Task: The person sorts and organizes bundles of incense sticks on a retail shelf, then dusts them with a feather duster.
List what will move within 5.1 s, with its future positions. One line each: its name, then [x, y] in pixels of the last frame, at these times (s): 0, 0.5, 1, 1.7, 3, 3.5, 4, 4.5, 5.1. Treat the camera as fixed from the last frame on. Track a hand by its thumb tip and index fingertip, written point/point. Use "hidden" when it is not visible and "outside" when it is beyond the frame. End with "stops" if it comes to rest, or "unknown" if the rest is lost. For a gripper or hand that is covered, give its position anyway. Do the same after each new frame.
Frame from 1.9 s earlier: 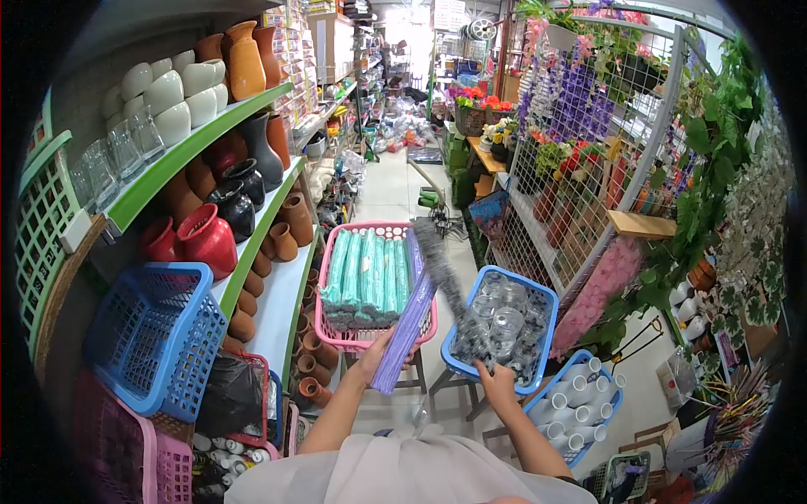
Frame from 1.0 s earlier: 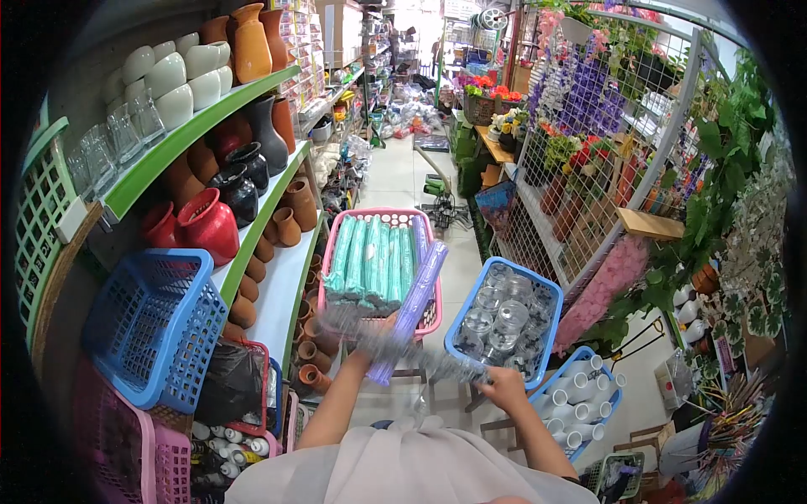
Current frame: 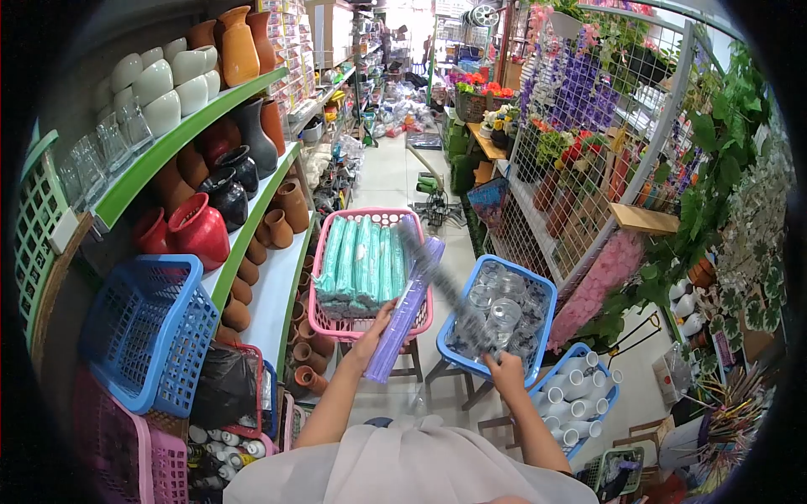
gray feather duster: [444, 287] [375, 358] [399, 250] [377, 252] [377, 294] stops
purple incense bundle: [405, 310] [390, 297] [361, 318] [330, 334] outside hidden hidden hidden hidden
left hand: [387, 314]/[394, 305] [372, 312]/[387, 307] [348, 324]/[359, 322] [319, 343]/[328, 334] outside unknown
right hand: [479, 365]/[489, 363] [452, 370]/[463, 360] [431, 317]/[444, 317] [413, 311]/[407, 288] outside unknown

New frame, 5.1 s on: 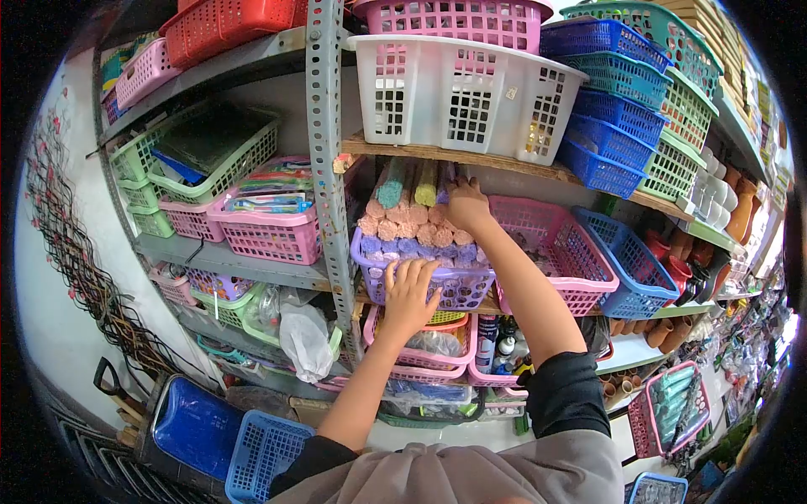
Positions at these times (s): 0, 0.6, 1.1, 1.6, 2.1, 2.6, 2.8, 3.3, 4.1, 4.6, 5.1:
gray feather duster: [686, 407] [686, 407] [686, 407] [700, 398] [700, 406] [714, 460] [705, 466] [699, 445] [671, 421] [683, 421] [705, 417]
purple incense bundle: [690, 428] [690, 428] [690, 428] [690, 428] [690, 428] [690, 428] [689, 429] [700, 411] [703, 394] [687, 406] [692, 399]
left hand: [439, 289]/[436, 263] [462, 277]/[453, 260] [634, 372]/[638, 371] [674, 402]/[675, 402] [673, 419]/[675, 418] [676, 440]/[674, 426] [675, 444]/[669, 439] [687, 415]/[687, 418] [685, 392]/[682, 406] [675, 400]/[668, 415] [680, 394]/[679, 411]
right hand: [435, 211]/[450, 181] [536, 279]/[535, 277] [640, 393]/[634, 391] [675, 434]/[678, 437] [679, 440]/[681, 443] [671, 486]/[664, 492] [658, 494]/[652, 500] [657, 487]/[652, 497] [664, 471]/[667, 477] stops

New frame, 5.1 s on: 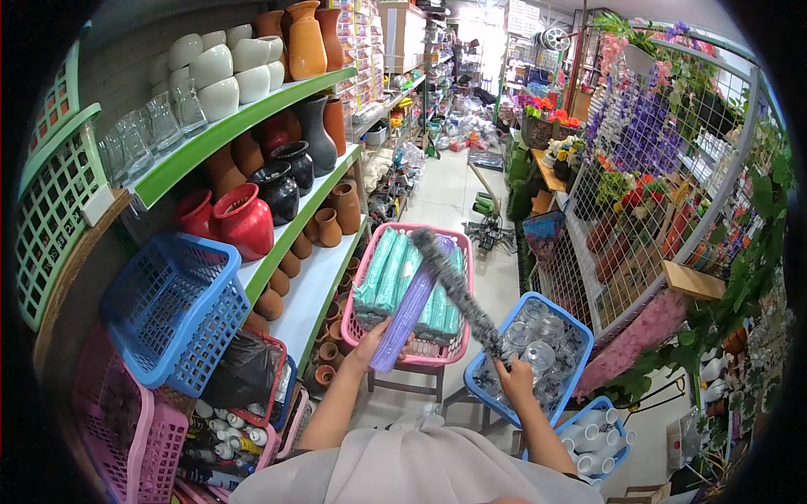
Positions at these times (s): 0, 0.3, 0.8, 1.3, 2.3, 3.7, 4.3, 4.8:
gray feather duster: [459, 294] [461, 296] [459, 298] [420, 346] [437, 283] [417, 277] stops
purple incense bundle: [411, 304] [407, 307] [412, 308] [410, 300] [414, 318] [303, 393] outside hidden
left hand: [386, 317]/[411, 332] [387, 321]/[408, 335] [394, 320]/[414, 327] [385, 316]/[394, 311] [401, 338]/[403, 320] [292, 443]/[276, 409] outside unknown
right hand: [491, 368]/[503, 362] [493, 370]/[504, 366] [492, 372]/[503, 366] [484, 375]/[498, 372] [476, 351]/[488, 352] [305, 421]/[300, 401] outside unknown

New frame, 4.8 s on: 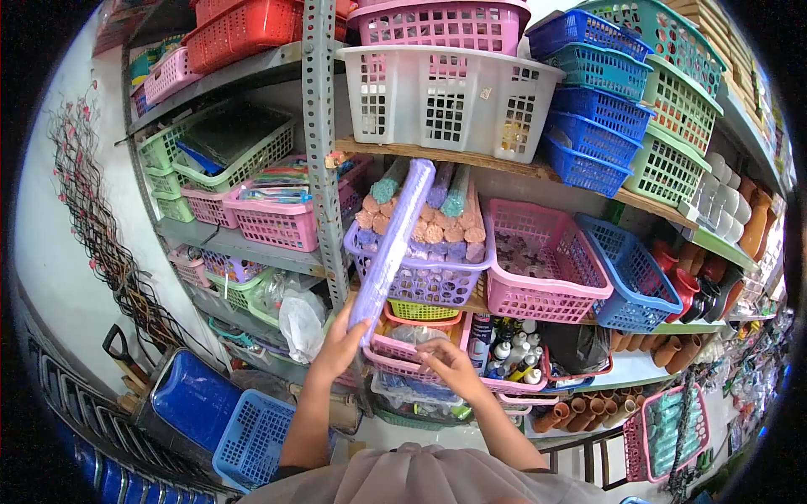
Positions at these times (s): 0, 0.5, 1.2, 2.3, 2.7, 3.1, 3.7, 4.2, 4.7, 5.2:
purple incense bundle: [392, 249] [384, 245] [391, 183] [399, 183] [398, 186] [399, 185] [401, 182] [418, 180] [440, 178] hidden
left hand: [368, 323]/[369, 298] [359, 303]/[357, 282] [386, 199]/[379, 197] [385, 160]/[381, 159] [387, 169]/[383, 167] [386, 172]/[385, 168] [395, 172]/[389, 170] [424, 186]/[431, 185] [570, 384]/[576, 390] [633, 431]/[635, 436]
right hand: [424, 357]/[420, 349] [429, 370]/[425, 366] [441, 281]/[443, 278] [423, 168]/[426, 144] [410, 182]/[407, 149] [400, 204]/[395, 162] [398, 203]/[408, 167] [507, 316]/[512, 307] [602, 458]/[597, 455] [637, 477]/[633, 478]

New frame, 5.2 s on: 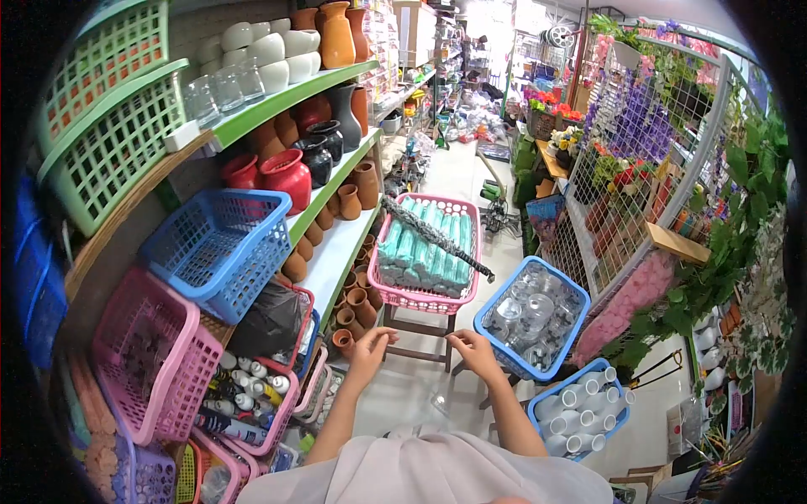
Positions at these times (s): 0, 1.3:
left hand: [386, 336]/[394, 334] [430, 256]/[419, 239]
right hand: [450, 339]/[449, 339] [463, 272]/[469, 268]

